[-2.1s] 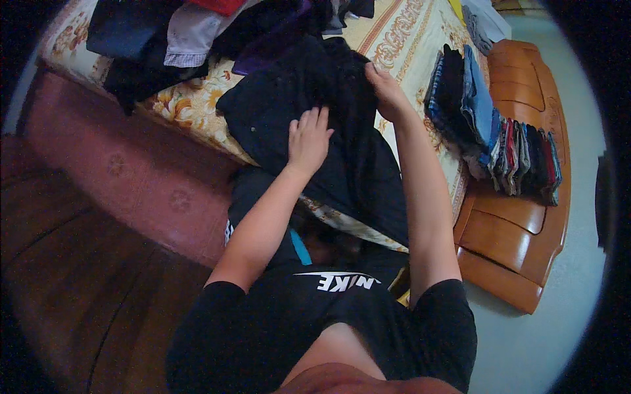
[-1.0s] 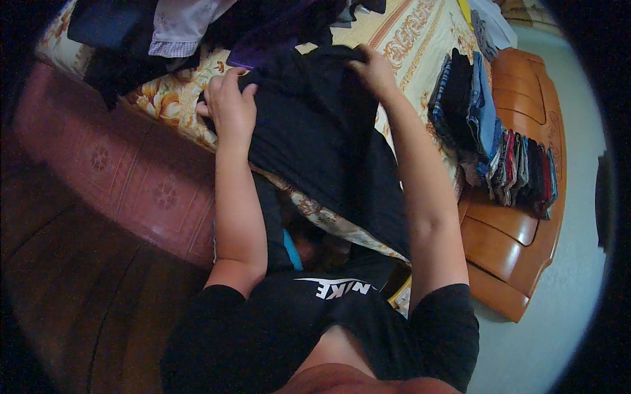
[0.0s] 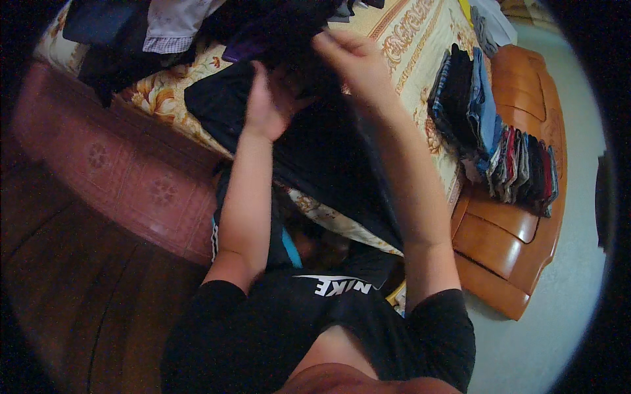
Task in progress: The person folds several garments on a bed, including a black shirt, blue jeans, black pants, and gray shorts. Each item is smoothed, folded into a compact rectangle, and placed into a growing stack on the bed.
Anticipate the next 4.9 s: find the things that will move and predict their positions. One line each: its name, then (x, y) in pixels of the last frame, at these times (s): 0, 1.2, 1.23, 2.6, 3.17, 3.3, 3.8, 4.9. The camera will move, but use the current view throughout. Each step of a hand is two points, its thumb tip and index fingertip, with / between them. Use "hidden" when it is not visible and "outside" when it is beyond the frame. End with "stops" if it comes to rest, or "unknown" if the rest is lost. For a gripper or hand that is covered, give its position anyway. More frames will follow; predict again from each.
black pants: (325, 153) (335, 161) (336, 160) (358, 185) (368, 193) (369, 194) (366, 190) (342, 163)
left hand: (254, 58)/(294, 53) (207, 87)/(163, 72) (209, 89)/(167, 71) (335, 211)/(347, 209) (336, 210)/(345, 209) (335, 207)/(345, 208) (339, 213)/(342, 212) (350, 94)/(333, 83)
right hand: (314, 40)/(304, 35) (348, 216)/(353, 206) (348, 217)/(353, 208) (412, 252)/(414, 256) (417, 238)/(421, 242) (422, 235)/(424, 237) (424, 236)/(420, 235) (421, 243)/(422, 244)

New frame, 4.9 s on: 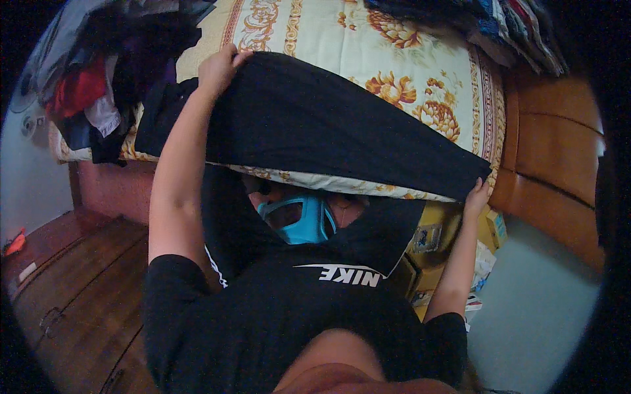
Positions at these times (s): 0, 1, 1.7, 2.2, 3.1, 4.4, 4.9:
black pants: (296, 116) (263, 116) (277, 119) (273, 120) (251, 124) (255, 119) (266, 118)
left hand: (249, 55)/(232, 59) (172, 137)/(155, 138) (171, 141)/(159, 134) (170, 116)/(162, 105) (149, 104)/(159, 99) (146, 132)/(137, 123) (153, 126)/(141, 118)
right hand: (480, 177)/(484, 179) (299, 158)/(299, 154) (372, 179)/(372, 170) (350, 124)/(359, 119) (256, 63)/(257, 64) (333, 179)/(334, 169) (321, 173)/(317, 167)

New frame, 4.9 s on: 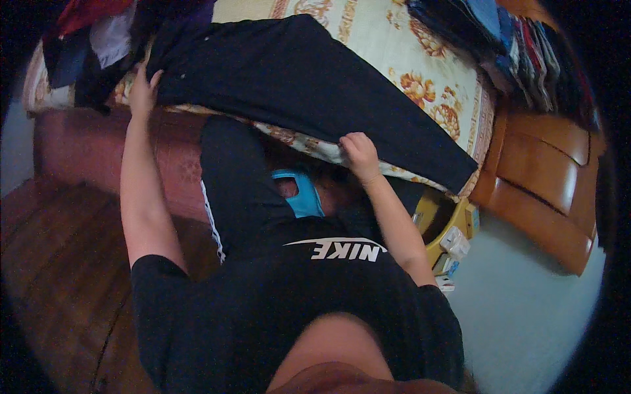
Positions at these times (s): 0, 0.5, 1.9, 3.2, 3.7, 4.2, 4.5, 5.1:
black pants: (301, 84) (334, 96) (382, 118) (390, 122) (382, 119) (375, 117) (373, 119) (327, 91)
left hand: (160, 69)/(146, 59) (295, 109)/(298, 78) (415, 146)/(429, 137) (426, 183)/(432, 180) (421, 185)/(429, 180) (417, 171)/(432, 161) (421, 174)/(429, 150) (351, 81)/(335, 78)
right hand: (342, 148)/(341, 141) (353, 154)/(373, 130) (459, 173)/(462, 175) (461, 152)/(459, 158) (461, 154)/(460, 156) (464, 162)/(466, 161) (485, 163)/(478, 156) (350, 123)/(354, 108)

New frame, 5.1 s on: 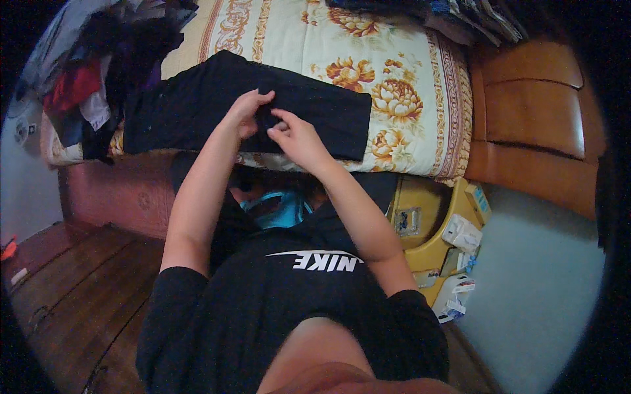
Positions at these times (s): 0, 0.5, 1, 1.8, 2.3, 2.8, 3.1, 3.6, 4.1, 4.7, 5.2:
black pants: (251, 108) (242, 109) (238, 109) (277, 104) (274, 101) (274, 107) (278, 101) (335, 107) (344, 112) stops
left hand: (272, 92)/(266, 94) (247, 97)/(233, 90) (254, 106)/(251, 83) (322, 130)/(311, 101) (292, 138)/(291, 116) (173, 119)/(175, 117) (169, 100)/(171, 80) (388, 158)/(390, 118) (292, 134)/(271, 116) (282, 148)/(280, 149) (304, 73)/(288, 68)
right hand: (274, 130)/(280, 114) (353, 104)/(362, 108) (356, 93)/(367, 99) (412, 113)/(413, 116) (315, 126)/(318, 97) (297, 130)/(311, 98) (293, 126)/(306, 101) (388, 96)/(383, 92) (394, 135)/(413, 122) (399, 136)/(409, 129) (398, 101)/(418, 104)

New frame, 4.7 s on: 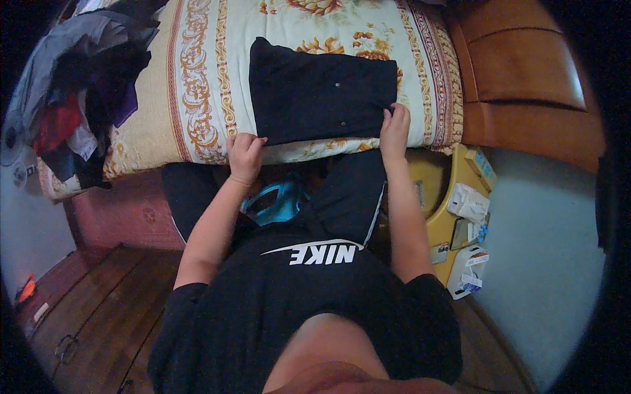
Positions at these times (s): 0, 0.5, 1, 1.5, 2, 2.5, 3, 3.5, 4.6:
black pants: (320, 97) (323, 98) (315, 42) (303, 87) (305, 85) (304, 88) (302, 86) (311, 89) (280, 86)
left hand: (264, 142)/(261, 144) (273, 64)/(257, 62) (212, 29)/(218, 17) (222, 131)/(225, 125) (277, 115)/(273, 85) (247, 131)/(240, 109) (239, 135)/(238, 125) (265, 67)/(262, 64) (251, 93)/(252, 93)
right hand: (384, 110)/(394, 102) (377, 75)/(400, 74) (414, 62)/(417, 43) (384, 136)/(378, 130) (329, 101)/(346, 77) (337, 100)/(354, 81) (354, 103)/(381, 97) (365, 111)/(375, 96) (293, 104)/(310, 89)

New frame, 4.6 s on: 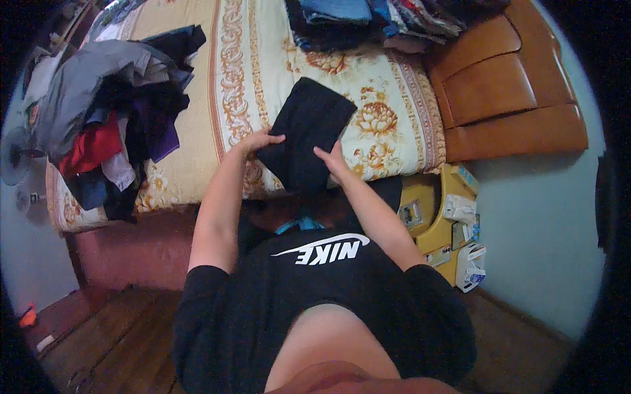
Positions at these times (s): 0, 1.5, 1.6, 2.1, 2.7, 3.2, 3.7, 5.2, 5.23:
black pants: (308, 133) outside outside outside stops
gray shorts: (87, 81) (87, 81) (87, 81) (87, 81) (80, 91) (101, 74) (247, 111) (276, 125) (278, 127)
left hand: (285, 139)/(282, 139) (305, 4)/outside (295, 6)/outside (183, 116)/(183, 114) (86, 101)/(85, 98) (148, 41)/(148, 42) (306, 176)/(296, 158) (255, 183)/(252, 174) (258, 179)/(258, 172)
right hand: (316, 148)/(327, 134) (368, 4)/(374, 1) (362, 3)/outside (304, 133)/(307, 118) (308, 133)/(309, 118) (304, 128)/(309, 115) (318, 141)/(312, 139) (304, 170)/(308, 128) (307, 168)/(306, 131)

